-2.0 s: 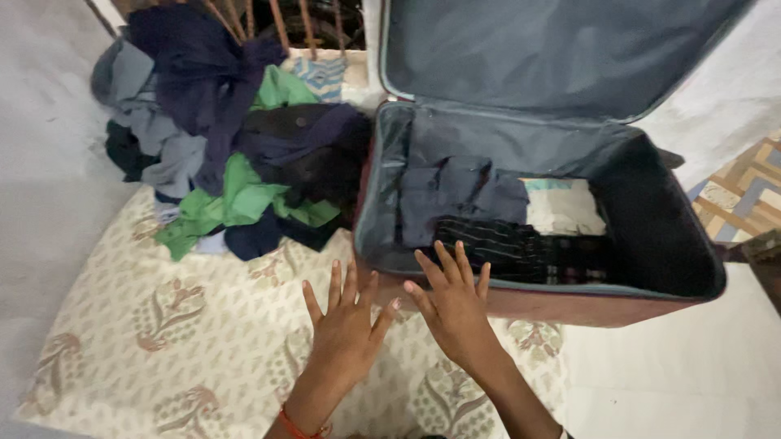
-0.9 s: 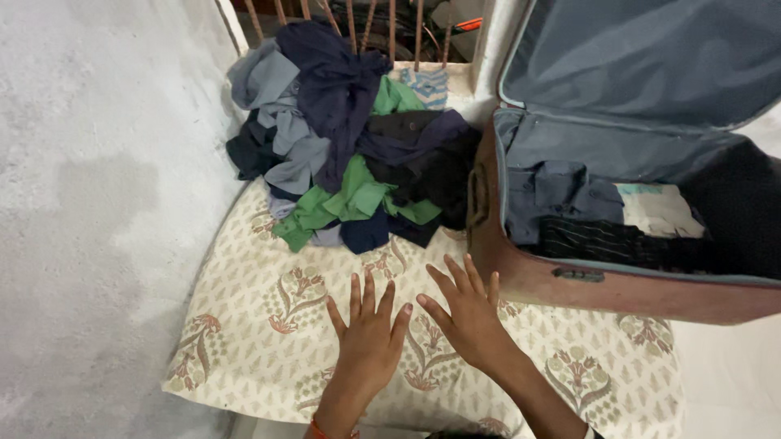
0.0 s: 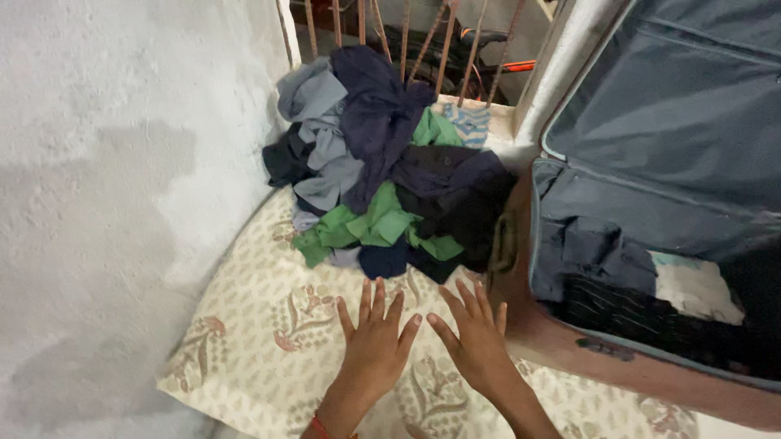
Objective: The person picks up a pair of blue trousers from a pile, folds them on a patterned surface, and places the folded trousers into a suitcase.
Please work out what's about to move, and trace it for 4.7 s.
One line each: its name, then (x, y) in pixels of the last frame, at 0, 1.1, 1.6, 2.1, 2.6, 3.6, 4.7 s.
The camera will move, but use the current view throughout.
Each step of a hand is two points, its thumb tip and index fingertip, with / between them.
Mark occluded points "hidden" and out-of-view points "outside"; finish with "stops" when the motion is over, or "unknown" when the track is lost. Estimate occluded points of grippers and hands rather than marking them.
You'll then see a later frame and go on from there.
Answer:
navy blue trousers: (379, 116) (379, 116) (379, 116) (379, 116) (375, 116) (379, 225) (369, 288)
left hand: (417, 320)/(400, 294) (338, 229)/(337, 210) (344, 189)/(341, 176) (352, 158)/(347, 143) (367, 169)/(363, 151) (358, 268)/(357, 252) (344, 289)/(351, 252)
right hand: (431, 321)/(444, 288) (354, 236)/(376, 216) (356, 197)/(374, 181) (360, 168)/(374, 153) (371, 155)/(402, 153) (387, 325)/(390, 316) (393, 313)/(414, 270)

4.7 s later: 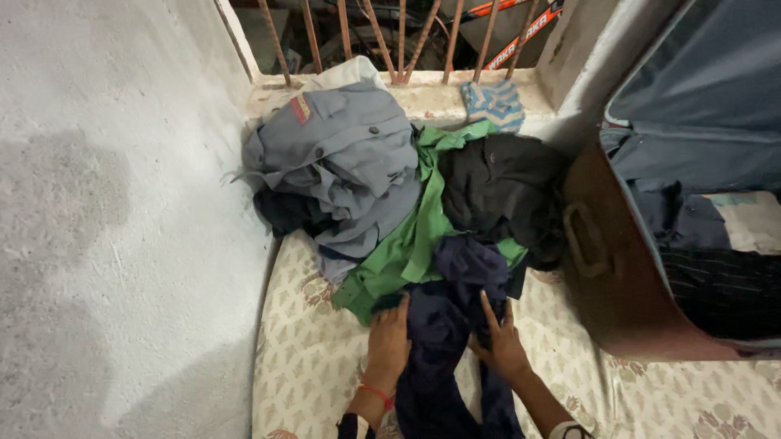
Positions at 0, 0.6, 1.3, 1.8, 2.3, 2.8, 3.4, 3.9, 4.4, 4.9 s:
navy blue trousers: (445, 335) (467, 396) (451, 378) (451, 397) (459, 396) (416, 392) (395, 401) (415, 392) (432, 381) (455, 381)
left hand: (411, 340)/(405, 294) (409, 408)/(416, 369) outside/(393, 386) outside/(355, 426) outside/(343, 431) outside outside outside/(407, 433) outside/(480, 411) outside/(508, 416)
right hand: (471, 347)/(483, 294) outside/(510, 395) outside/(551, 409) (472, 428)/(467, 407) (402, 372)/(396, 344) (332, 331)/(332, 319) (363, 354)/(357, 330) (522, 399)/(537, 377) (545, 414)/(547, 394) (649, 423)/(659, 408)

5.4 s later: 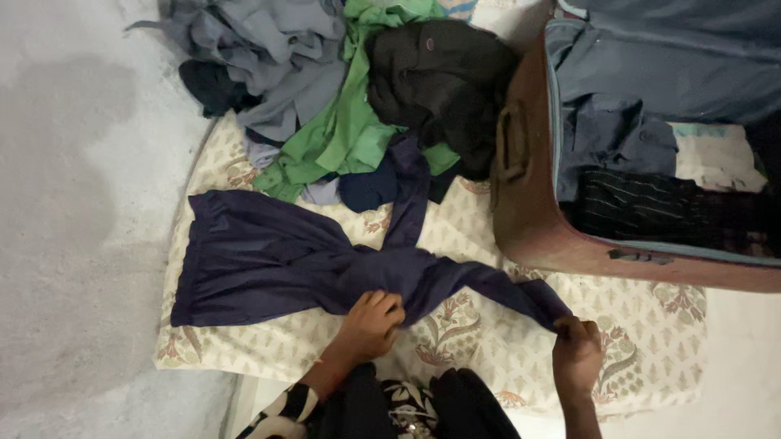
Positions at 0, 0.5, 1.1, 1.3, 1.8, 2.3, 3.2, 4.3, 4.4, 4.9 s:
navy blue trousers: (354, 271) (360, 275) (367, 285) (366, 286) (364, 283) (363, 282) (366, 283) (372, 297) (374, 298) (364, 286)
left hand: (393, 328)/(398, 320) (416, 332)/(423, 307) (424, 374)/(433, 340) (422, 368)/(434, 343) (427, 377)/(431, 355) (433, 369)/(443, 350) (450, 355)/(464, 347) (448, 368)/(471, 358) (444, 369)/(461, 353) (326, 332)/(323, 318)
right hand: (560, 331)/(557, 323) (558, 316)/(562, 321) (612, 325)/(615, 321) (596, 318)/(596, 315) (623, 350)/(617, 355) (588, 327)/(609, 332) (629, 341)/(642, 352) (633, 324)/(644, 331) (635, 324)/(652, 330) (491, 295)/(497, 287)

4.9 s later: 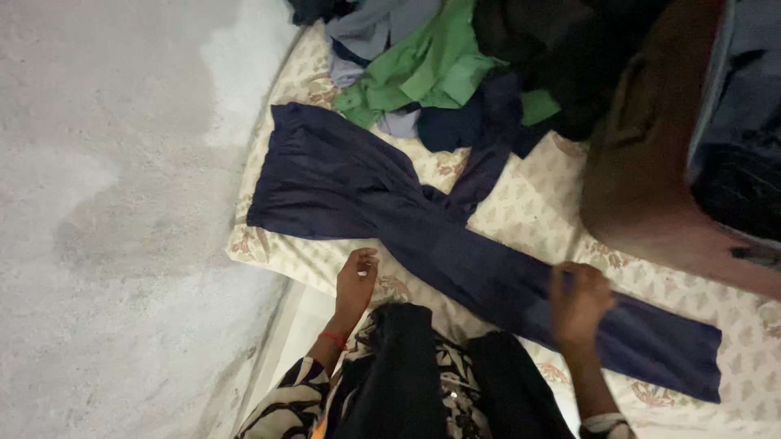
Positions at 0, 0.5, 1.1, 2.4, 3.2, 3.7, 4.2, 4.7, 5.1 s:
navy blue trousers: (425, 234) (425, 234) (395, 217) (397, 241) (404, 248) (381, 218) (360, 170) (379, 164) (370, 201)
left hand: (376, 265)/(376, 251) (345, 250)/(347, 245) (289, 231)/(293, 239) (355, 225)/(351, 194) (322, 183)/(329, 176) (292, 115)/(280, 94) (270, 99)/(252, 77) (266, 173)/(259, 184) (254, 175)/(243, 187)
right hand: (556, 274)/(566, 267) (416, 272)/(415, 263) (346, 248)/(344, 231) (473, 220)/(493, 224) (494, 238)/(518, 238) (392, 152)/(402, 142) (380, 116)/(395, 96) (313, 214)/(314, 184) (296, 250)/(303, 227)

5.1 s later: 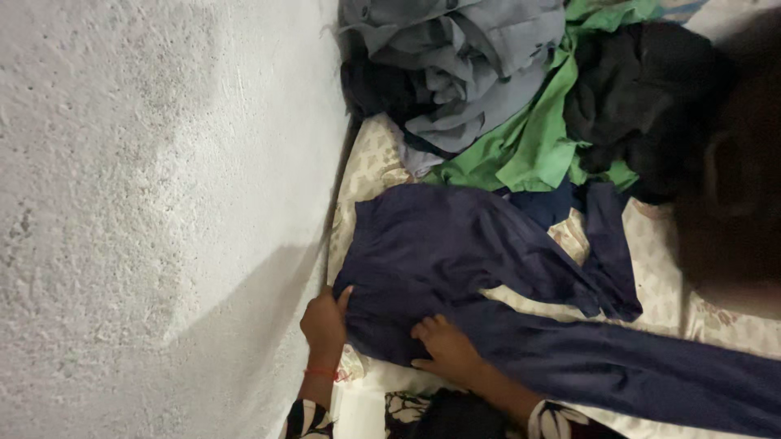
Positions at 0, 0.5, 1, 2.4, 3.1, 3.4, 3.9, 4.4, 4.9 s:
navy blue trousers: (500, 307) (518, 298) (486, 312) (513, 311) (532, 318) (522, 312) (527, 311) (532, 314) (512, 304)
left hand: (351, 286)/(334, 298) (429, 325)/(404, 297) (541, 352)/(522, 322) (623, 333)/(609, 326) (649, 338)/(647, 315) (658, 367)/(663, 352) (645, 412)/(650, 390) (647, 409)/(669, 409) (651, 378)/(653, 371)
right hand: (416, 365)/(416, 336) (504, 324)/(506, 315) (603, 292)/(611, 285) (735, 362)/(739, 352) (761, 374)/outside (767, 355)/outside (773, 373)/outside outside outside

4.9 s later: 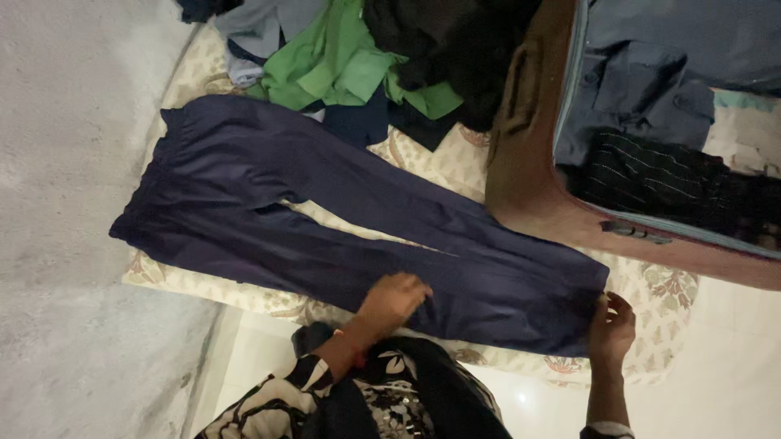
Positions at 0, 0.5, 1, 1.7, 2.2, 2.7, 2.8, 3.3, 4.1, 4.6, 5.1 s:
navy blue trousers: (360, 244) (352, 241) (355, 239) (362, 230) (343, 229) (343, 229) (343, 229) (340, 221) (309, 223) (331, 241) (330, 255)
left hand: (422, 299)/(428, 293) (407, 247)/(407, 244) (403, 242)/(399, 238) (258, 285)/(265, 263) (231, 269)/(233, 242) (178, 166)/(182, 154) (194, 171)/(200, 160) (200, 151)/(204, 136) (165, 122)/(167, 109) (142, 232)/(138, 216) (119, 231)/(117, 229)
right hand: (605, 296)/(610, 295) (504, 279)/(508, 272) (506, 263)/(513, 259) (383, 304)/(381, 296) (366, 278)/(369, 273) (260, 206)/(271, 177) (241, 210)/(271, 182) (283, 183)/(285, 158) (283, 135)/(291, 129) (268, 262)/(272, 251) (251, 288)/(265, 277)

